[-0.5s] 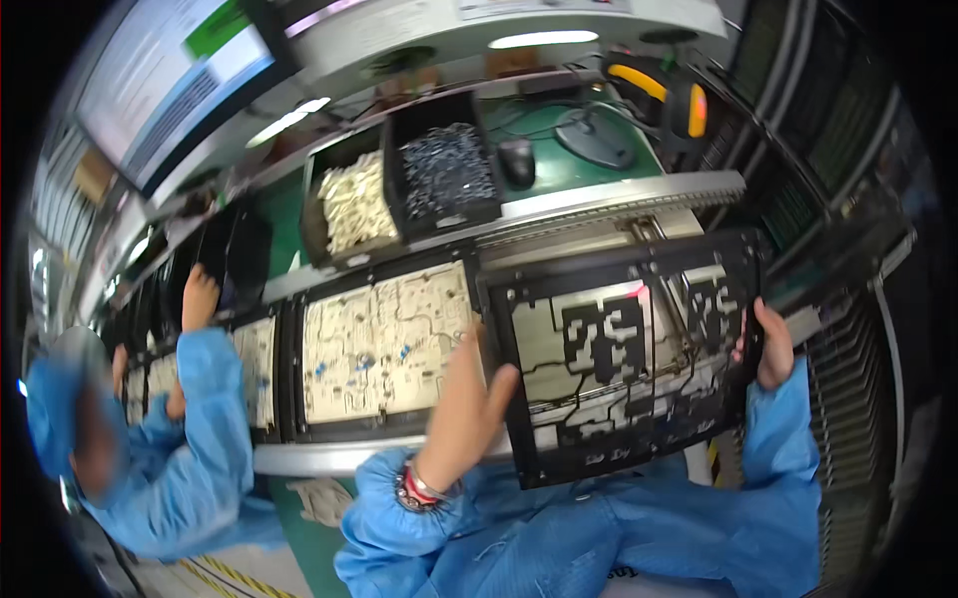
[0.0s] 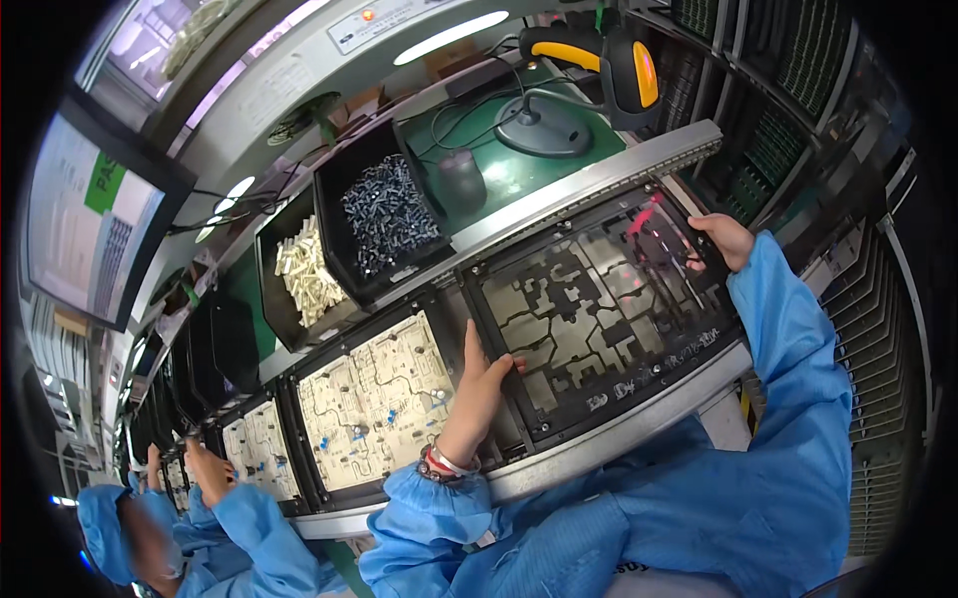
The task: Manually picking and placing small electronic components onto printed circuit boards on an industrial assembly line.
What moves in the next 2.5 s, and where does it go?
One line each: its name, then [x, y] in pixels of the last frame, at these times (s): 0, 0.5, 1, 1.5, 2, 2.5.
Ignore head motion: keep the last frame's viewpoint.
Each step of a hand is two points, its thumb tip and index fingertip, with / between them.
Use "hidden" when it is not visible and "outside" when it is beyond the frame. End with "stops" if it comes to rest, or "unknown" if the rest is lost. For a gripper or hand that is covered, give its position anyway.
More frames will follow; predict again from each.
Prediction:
black PCB carrier pallet with cutouts: [602, 311] [599, 303] [630, 287] stops
left hand: [507, 358]/[472, 324] [501, 364]/[468, 320] [531, 345]/[484, 303] [579, 403]/[535, 320] [566, 413]/[537, 338] [549, 404]/[504, 343]
right hand: [689, 217]/[681, 234] [684, 211]/[677, 226] [794, 216]/[784, 198] unknown

